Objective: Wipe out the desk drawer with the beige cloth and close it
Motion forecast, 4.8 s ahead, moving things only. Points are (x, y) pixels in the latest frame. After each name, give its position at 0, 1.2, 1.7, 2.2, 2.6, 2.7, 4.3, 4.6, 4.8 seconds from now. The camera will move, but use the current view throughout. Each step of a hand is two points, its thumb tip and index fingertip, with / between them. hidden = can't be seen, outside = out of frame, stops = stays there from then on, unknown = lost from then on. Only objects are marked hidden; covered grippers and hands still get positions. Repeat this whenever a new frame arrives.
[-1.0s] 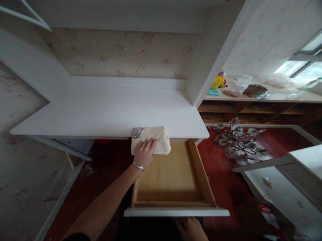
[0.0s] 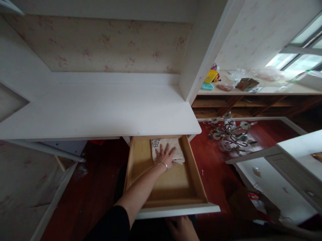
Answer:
beige patterned cloth: (168, 150) (153, 177) (150, 156) (159, 152) (172, 152) (172, 158) (153, 150) (170, 150) (172, 149)
left hand: (175, 164)/(175, 148) (154, 198)/(158, 184) (147, 165)/(152, 155) (159, 161)/(164, 153) (175, 164)/(180, 156) (176, 172)/(181, 164) (150, 160)/(155, 153) (166, 157)/(173, 153) (171, 159)/(177, 155)
right hand: (166, 219)/(164, 221) (167, 215)/(163, 217) (168, 215)/(165, 221) (168, 214)/(166, 218) (169, 214)/(165, 218) (169, 214)/(166, 219) (168, 212)/(164, 215) stops

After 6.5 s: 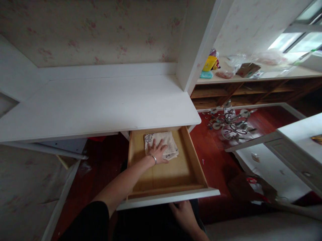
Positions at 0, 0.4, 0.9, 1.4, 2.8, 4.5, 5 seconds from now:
beige patterned cloth: (162, 145) (165, 145) (150, 141) (150, 140) (164, 183) (147, 142) (176, 139)
left hand: (168, 163)/(167, 146) (164, 151)/(171, 147) (147, 149)/(147, 142) (155, 141)/(154, 138) (150, 186)/(155, 184) (150, 141)/(148, 139) (181, 141)/(179, 139)

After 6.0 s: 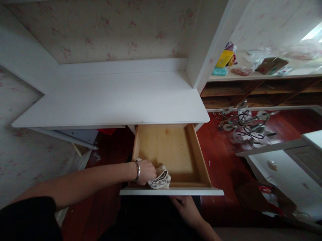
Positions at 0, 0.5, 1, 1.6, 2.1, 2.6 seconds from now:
beige patterned cloth: (159, 178) (142, 151) (142, 140) (136, 136) (159, 156) (195, 187)
left hand: (145, 180)/(148, 180) (142, 149)/(140, 152) (142, 145)/(146, 145) (135, 136)/(142, 133) unknown

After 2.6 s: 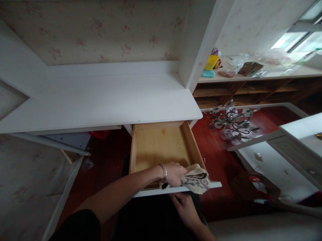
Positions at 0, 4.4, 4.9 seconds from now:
beige patterned cloth: (194, 179) (120, 169) (136, 148)
wooden drawer with white front: (166, 159) (164, 134) (163, 129)
left hand: (182, 186)/(184, 182) (118, 173)/(117, 169) (136, 145)/(134, 142)
right hand: (171, 193)/(169, 202) (163, 138)/(163, 143) (160, 130)/(160, 132)

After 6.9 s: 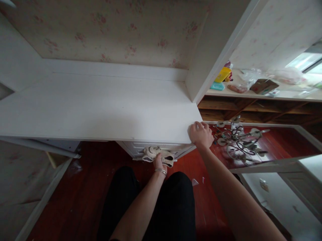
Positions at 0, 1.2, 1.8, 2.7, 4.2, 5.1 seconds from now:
beige patterned cloth: (158, 155) hidden (137, 153) (180, 154) hidden (131, 156)

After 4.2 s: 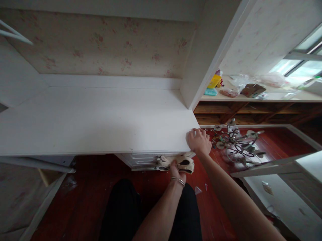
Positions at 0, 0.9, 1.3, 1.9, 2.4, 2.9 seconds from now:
beige patterned cloth: hidden (131, 168) (122, 131) (137, 127) stops
right hand: (192, 131)/(194, 129) (192, 132)/(193, 129) (192, 132)/(194, 130) (192, 133)/(194, 129) (192, 132)/(194, 130) (195, 129)/(201, 132)

